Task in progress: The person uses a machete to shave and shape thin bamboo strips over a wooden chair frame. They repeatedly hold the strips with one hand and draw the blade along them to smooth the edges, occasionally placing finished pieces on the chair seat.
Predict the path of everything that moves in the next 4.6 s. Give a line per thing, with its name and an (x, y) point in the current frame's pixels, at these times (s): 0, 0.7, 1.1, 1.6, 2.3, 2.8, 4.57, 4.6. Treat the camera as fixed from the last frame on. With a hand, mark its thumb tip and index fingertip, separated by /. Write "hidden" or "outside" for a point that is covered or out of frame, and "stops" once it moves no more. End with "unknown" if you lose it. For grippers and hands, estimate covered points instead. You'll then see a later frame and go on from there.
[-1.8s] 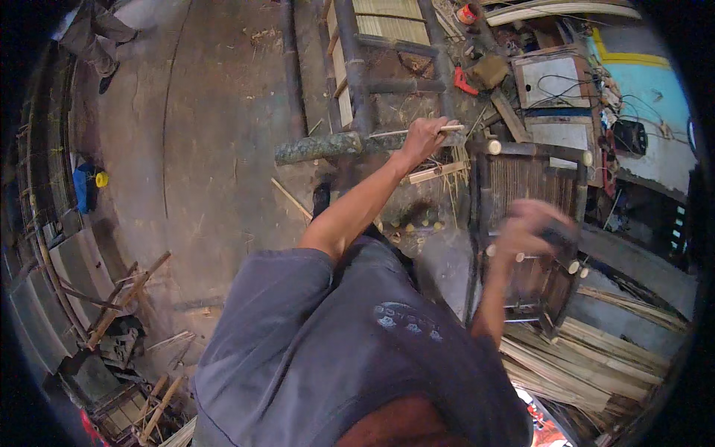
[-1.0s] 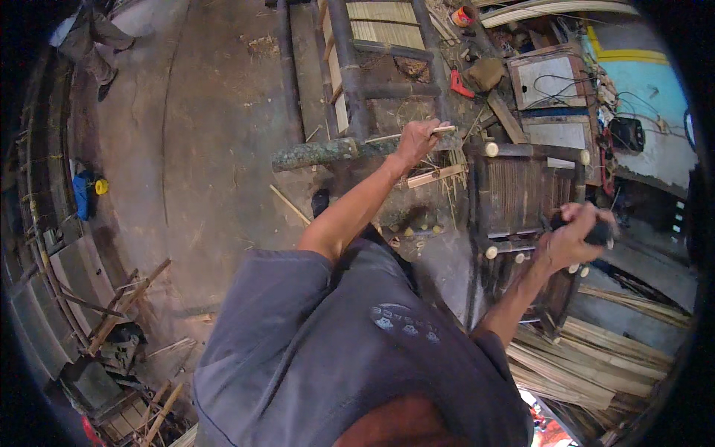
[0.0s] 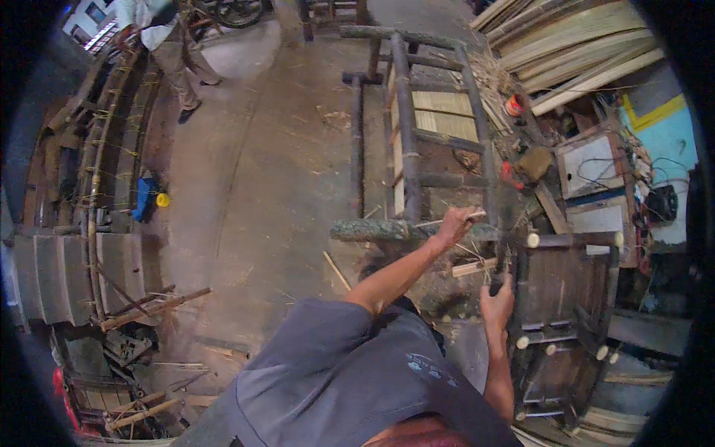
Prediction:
machete with dark handle: (504, 240) (473, 248) (426, 253) (403, 233) (407, 232) (403, 236) (358, 360) (357, 359)
thin bamboo strip: (450, 219) (426, 227) (419, 231) (418, 211) (398, 200) (379, 194) (344, 356) (347, 359)
left hand: (472, 221)/(476, 213) (416, 238)/(409, 213) (433, 235)/(436, 230) (433, 220)/(430, 224) (404, 199)/(399, 203) (378, 184)/(378, 193) (341, 356)/(341, 353) (345, 360)/(350, 356)
right hand: (493, 283)/(507, 272) (462, 262)/(463, 258) (422, 266)/(409, 265) (390, 246)/(388, 247) (405, 243)/(394, 249) (401, 249)/(390, 253) (350, 363)/(347, 356) (349, 363)/(346, 356)

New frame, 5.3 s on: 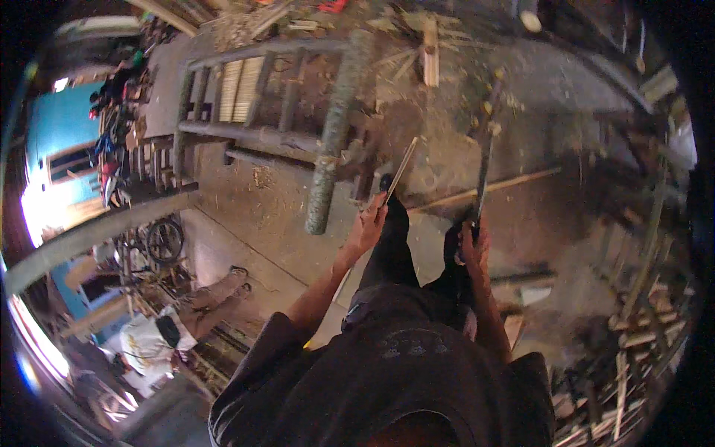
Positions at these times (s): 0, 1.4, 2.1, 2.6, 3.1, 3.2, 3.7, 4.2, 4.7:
machete with dark handle: (485, 168) (289, 198) (260, 256) (224, 268) (211, 268) (187, 223) (189, 227) (174, 191) (170, 147)
thin bamboo strip: (387, 199) (289, 294) (261, 296) (220, 302) (203, 295) (198, 295) (181, 254) (168, 226) (167, 208)
left hand: (385, 210)/(383, 199) (282, 293)/(294, 278) (255, 295)/(266, 280) (213, 302)/(218, 288) (197, 294)/(201, 283) (196, 298)/(200, 287) (176, 254)/(180, 243) (164, 226)/(170, 216) (168, 201)/(169, 194)
right hand: (465, 226)/(473, 210) (323, 214)/(322, 197) (278, 243)/(273, 236) (233, 256)/(228, 247) (214, 254)/(209, 249) (197, 228)/(197, 218) (193, 208)/(188, 204) (180, 176)/(174, 174) (170, 151)/(172, 143)

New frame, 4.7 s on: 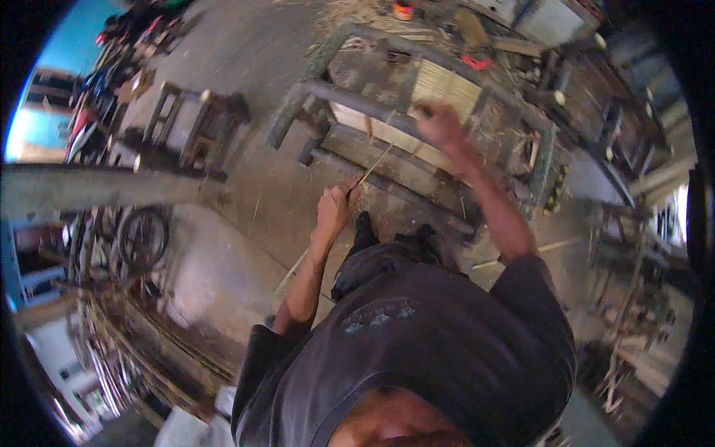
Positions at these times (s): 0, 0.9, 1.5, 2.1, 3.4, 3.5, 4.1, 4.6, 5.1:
machete with dark handle: (411, 110) (461, 213) (495, 225) (541, 161) (638, 175) (551, 165) (551, 128) (597, 116) (586, 146)
thin bamboo strip: (341, 201) (392, 118) (427, 105) (481, 118) (492, 129) stops
left hand: (358, 191)/(357, 179) (394, 113)/(397, 121) (428, 99)/(425, 93) (485, 129)/(489, 122) (518, 126)/(513, 131) (518, 127)/(514, 130) (518, 125)/(512, 127) (510, 131)/(513, 127) (508, 130)/(503, 130)
right hand: (416, 115)/(415, 106) (444, 216)/(453, 217) (479, 238)/(484, 237) (510, 186)/(540, 179) (604, 163)/(612, 168) (551, 164)/(564, 163) (541, 162)/(557, 159) (564, 147)/(578, 153) (550, 146)/(563, 152)

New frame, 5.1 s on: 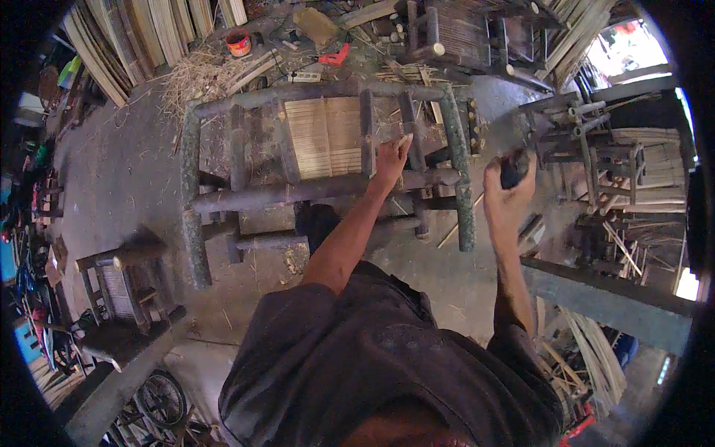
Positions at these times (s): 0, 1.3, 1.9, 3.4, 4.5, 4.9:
machete with dark handle: (516, 151) (366, 192) (372, 182) (339, 209) (438, 206) (439, 253)
thin bamboo strip: (393, 151) (373, 150) (353, 145) (404, 156) (380, 194) (393, 199)
left hand: (412, 143)/(406, 144) (372, 147)/(371, 154) (343, 131)/(341, 140) (413, 157)/(408, 158) (353, 182)/(350, 193) (391, 202)/(403, 203)
right hand: (476, 176)/(491, 167) (365, 199)/(354, 206) (368, 198)/(357, 203) (325, 239)/(335, 219) (421, 211)/(436, 211) (421, 247)/(447, 251)

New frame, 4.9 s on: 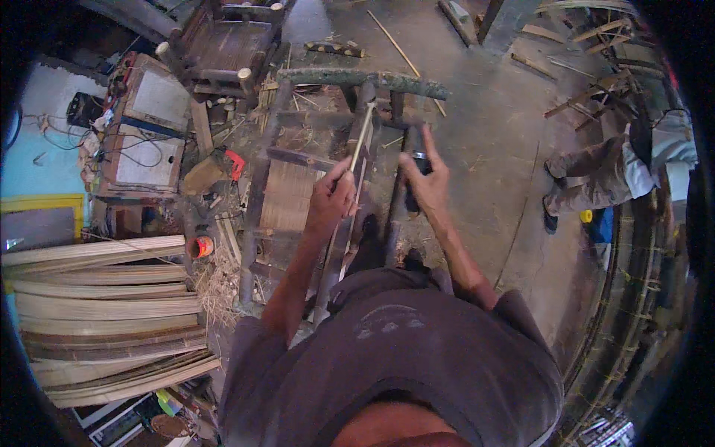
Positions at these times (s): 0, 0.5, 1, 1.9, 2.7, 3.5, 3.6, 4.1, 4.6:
machete with dark handle: (418, 140) (409, 179) (459, 126) (380, 178) (440, 147) (476, 123) (482, 112) (405, 223) (407, 221)
thin bamboo strip: (350, 173) (412, 240) (396, 263) (400, 256) (390, 276) (383, 277) (380, 277) (373, 288) (294, 281)
left hand: (351, 177)/(357, 163) (423, 210)/(424, 217) (409, 240)/(418, 220) (413, 228)/(417, 207) (398, 266)/(406, 240) (389, 282)/(390, 256) (388, 277)/(392, 257) (381, 288)/(384, 272) (291, 279)/(287, 274)
right hand: (405, 157)/(420, 130) (458, 206)/(455, 179) (469, 162)/(474, 141) (429, 198)/(428, 173) (463, 163)/(464, 144) (475, 145)/(477, 126) (478, 145)/(479, 126) (433, 249)/(429, 244) (431, 245)/(424, 213)

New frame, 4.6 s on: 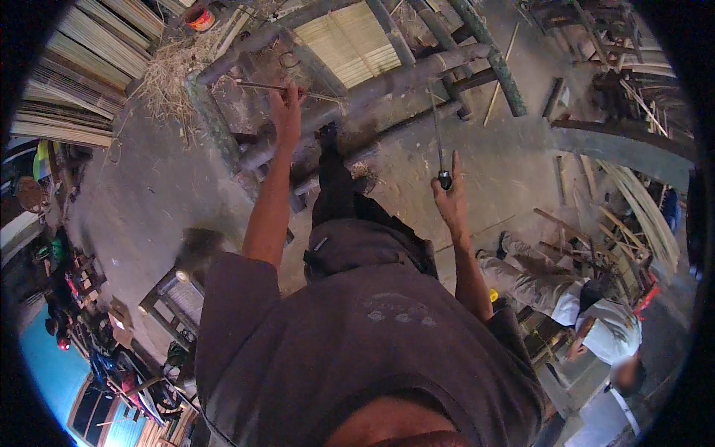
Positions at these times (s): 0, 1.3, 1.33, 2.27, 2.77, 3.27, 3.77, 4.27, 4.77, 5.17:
machete with dark handle: (438, 143) (483, 58) (509, 69) (566, 65) (397, 64) (398, 64) (408, 53) (441, 53) (466, 86) (387, 88)
thin bamboo strip: (287, 91) (357, 62) (356, 62) (361, 74) (367, 76) (368, 76) (366, 76) (365, 77) (367, 81) (354, 81)
left hand: (290, 86)/(287, 79) (370, 57)/(363, 57) (371, 56)/(363, 57) (381, 54)/(377, 52) (386, 64)/(383, 53) (387, 65)/(385, 64) (385, 69)/(383, 60) (384, 69)/(379, 63) (387, 80)/(383, 69) (372, 76)/(366, 68)
right hand: (436, 180)/(457, 152) (433, 81)/(455, 61) (428, 85)/(449, 64) (448, 75)/(463, 58) (434, 97)/(441, 78) (432, 103)/(442, 85) (435, 110)/(445, 83) (438, 91)/(451, 73) (434, 101)/(441, 89) (406, 140)/(416, 126)

